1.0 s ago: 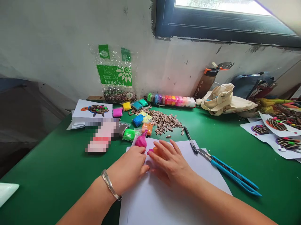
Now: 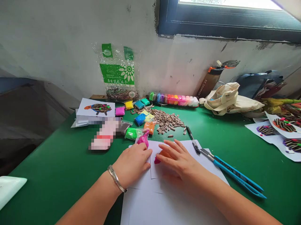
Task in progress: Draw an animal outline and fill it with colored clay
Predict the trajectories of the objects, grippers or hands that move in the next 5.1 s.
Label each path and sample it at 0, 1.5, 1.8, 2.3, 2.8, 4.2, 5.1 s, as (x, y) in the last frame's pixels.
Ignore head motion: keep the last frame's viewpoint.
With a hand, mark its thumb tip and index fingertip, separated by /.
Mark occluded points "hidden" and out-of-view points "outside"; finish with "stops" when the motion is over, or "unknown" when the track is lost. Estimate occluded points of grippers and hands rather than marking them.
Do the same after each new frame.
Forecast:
left hand: (147, 162)/(151, 158) (148, 163)/(149, 160) (150, 160)/(150, 161) (153, 167)/(153, 168) (153, 169)/(153, 168) (152, 170)/(155, 167) (152, 167)/(151, 172)
right hand: (167, 172)/(157, 158) (162, 177)/(155, 166) (168, 160)/(159, 158) (169, 169)/(158, 167) unknown

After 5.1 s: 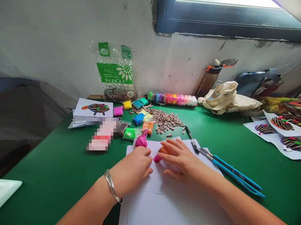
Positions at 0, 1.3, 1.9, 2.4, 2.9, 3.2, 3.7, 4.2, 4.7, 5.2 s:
left hand: (150, 168)/(149, 173) (150, 167)/(149, 172) (151, 167)/(149, 172) (150, 167)/(148, 172) (150, 167)/(149, 172) (150, 167)/(149, 172) (151, 167)/(149, 172) (151, 167)/(151, 171) (153, 167)/(156, 165) (153, 167)/(156, 164)
right hand: (165, 174)/(156, 159) (163, 177)/(155, 165) (163, 170)/(156, 157) (163, 169)/(156, 154) (161, 173)/(155, 158) (161, 173)/(154, 159) (170, 159)/(162, 155) (169, 163)/(159, 158) (165, 164)/(158, 156) (164, 165)/(157, 156)

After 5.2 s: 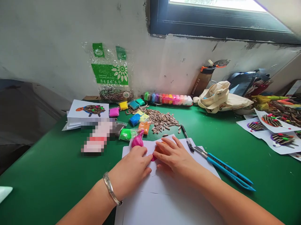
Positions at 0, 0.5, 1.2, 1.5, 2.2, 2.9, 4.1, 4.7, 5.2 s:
left hand: (149, 168)/(152, 165) (149, 166)/(154, 161) (146, 166)/(149, 161) (146, 169)/(149, 158) (149, 177)/(146, 153) (151, 175)/(146, 155) (149, 176)/(148, 157) (148, 176)/(150, 158) (152, 174)/(152, 156)
right hand: (159, 164)/(153, 156) (171, 144)/(165, 139) (170, 152)/(167, 151) (170, 153)/(168, 154) (170, 152)/(170, 156) stops

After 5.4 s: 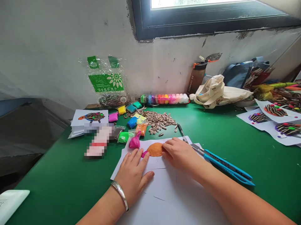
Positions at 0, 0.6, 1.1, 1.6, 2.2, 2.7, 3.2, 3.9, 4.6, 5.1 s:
left hand: (150, 171)/(149, 154) (150, 162)/(149, 153) (149, 163)/(148, 150) (149, 163)/(148, 151) (147, 163)/(149, 154) stops
right hand: (165, 151)/(167, 155) (165, 151)/(166, 154) (165, 151)/(165, 154) (165, 151)/(165, 153) (165, 150)/(165, 153) (165, 151)/(165, 153) (155, 161)/(149, 153) (153, 163)/(147, 157) stops

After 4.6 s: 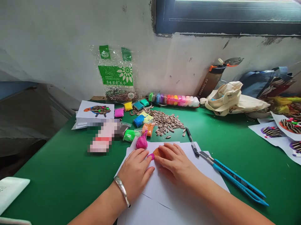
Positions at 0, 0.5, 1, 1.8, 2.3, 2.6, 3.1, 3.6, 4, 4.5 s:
left hand: (151, 166)/(154, 156) (152, 166)/(155, 156) (152, 166)/(154, 157) (150, 166)/(153, 158) (149, 166)/(151, 159) (148, 167)/(150, 159) (147, 167)/(150, 159) (147, 168)/(150, 160) (147, 167)/(150, 159) (145, 167)/(149, 163)
right hand: (162, 166)/(154, 158) (162, 166)/(154, 158) (163, 165)/(154, 159) (159, 169)/(153, 160) (154, 168)/(149, 157) (153, 167)/(149, 158) (154, 169)/(150, 157) (159, 166)/(153, 157) (174, 143)/(167, 141) (171, 137)/(168, 143)

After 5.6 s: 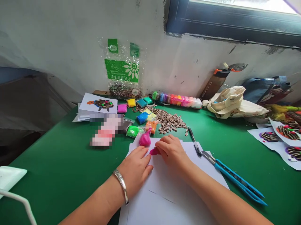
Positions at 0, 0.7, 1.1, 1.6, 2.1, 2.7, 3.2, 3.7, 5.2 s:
right hand: (157, 146)/(157, 150) (158, 148)/(157, 152) (154, 149)/(153, 153) (153, 149)/(151, 153) (156, 148)/(157, 151) (156, 151)/(160, 154) (160, 153)/(157, 155) (161, 154)/(159, 156) (163, 155)/(158, 157)

